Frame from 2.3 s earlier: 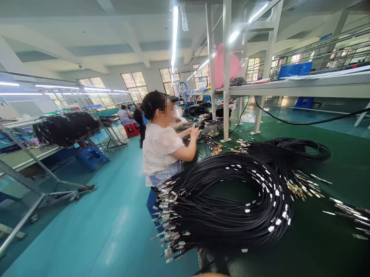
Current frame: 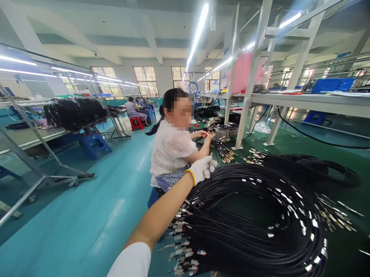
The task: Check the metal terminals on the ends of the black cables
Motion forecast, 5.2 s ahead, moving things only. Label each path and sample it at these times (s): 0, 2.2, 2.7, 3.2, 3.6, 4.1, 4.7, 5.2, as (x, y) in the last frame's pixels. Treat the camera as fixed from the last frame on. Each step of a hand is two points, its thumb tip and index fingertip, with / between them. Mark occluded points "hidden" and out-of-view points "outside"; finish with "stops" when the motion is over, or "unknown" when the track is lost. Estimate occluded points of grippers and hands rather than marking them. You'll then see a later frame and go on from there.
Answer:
left hand: (212, 155)/(216, 165) (230, 175)/(232, 177) (193, 198)/(202, 199) unknown

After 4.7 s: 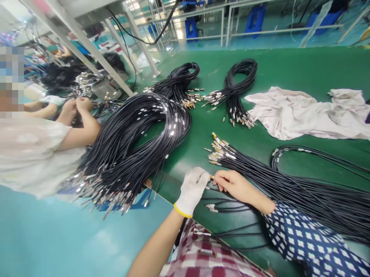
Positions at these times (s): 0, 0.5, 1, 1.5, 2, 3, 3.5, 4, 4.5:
left hand: (205, 174)/(205, 183) (205, 173)/(204, 182) (207, 172)/(208, 180) (209, 174)/(209, 180) (208, 178)/(206, 187) (210, 175)/(209, 186) (212, 175)/(212, 186) (212, 174)/(213, 186) (210, 175)/(211, 176)
right hand: (214, 177)/(216, 188) (214, 177)/(215, 188) (212, 176)/(214, 187) (213, 177)/(215, 191) (210, 180)/(217, 193) (212, 183)/(215, 195) (210, 183)/(217, 195) (210, 183)/(217, 196) (215, 181)/(215, 186)

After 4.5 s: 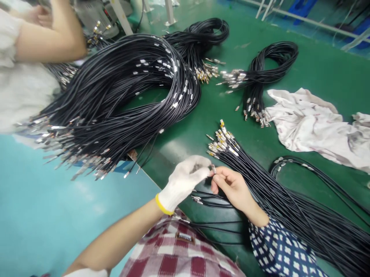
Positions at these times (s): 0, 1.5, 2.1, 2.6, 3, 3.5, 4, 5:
black cable with metal terminal: (214, 172) (217, 177) (214, 174) (206, 176) (206, 177) (206, 176) (209, 177) (218, 177)
left hand: (209, 167)/(209, 167) (216, 172)/(216, 173) (211, 166)/(212, 165) (204, 171)/(203, 176) (204, 172)/(200, 179) (205, 172)/(201, 179) (200, 169)/(201, 175) (199, 164)/(201, 171)
right hand: (213, 175)/(210, 179) (213, 178)/(209, 188) (215, 176)/(210, 187) (206, 177)/(207, 186) (205, 176)/(206, 185) (204, 175)/(206, 185) (210, 183)/(206, 177) (222, 177)/(222, 178)

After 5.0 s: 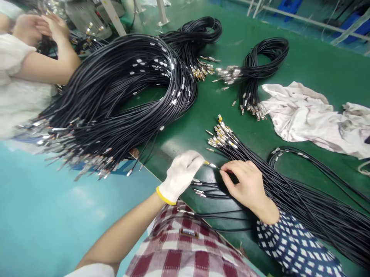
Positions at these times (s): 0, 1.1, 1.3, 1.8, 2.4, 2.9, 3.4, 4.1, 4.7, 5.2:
black cable with metal terminal: (219, 168) (206, 168) (207, 169) (207, 170) (208, 170) (208, 170) (208, 171) (208, 171) (208, 173) (207, 169)
left hand: (200, 157)/(202, 164) (200, 163)/(198, 174) (200, 163)/(198, 174) (202, 164)/(201, 174) (204, 164)/(202, 175) (205, 164)/(202, 175) (206, 165)/(201, 175) (212, 167)/(201, 175) (213, 169)/(201, 177) (205, 159)/(204, 163)
right hand: (222, 168)/(222, 170) (208, 168)/(207, 177) (206, 169)/(205, 178) (206, 169)/(209, 182) (206, 169)/(208, 180) (207, 170)/(208, 181) (208, 171)/(208, 180) (206, 172)/(207, 184) (205, 174)/(207, 185) (207, 170)/(203, 177)

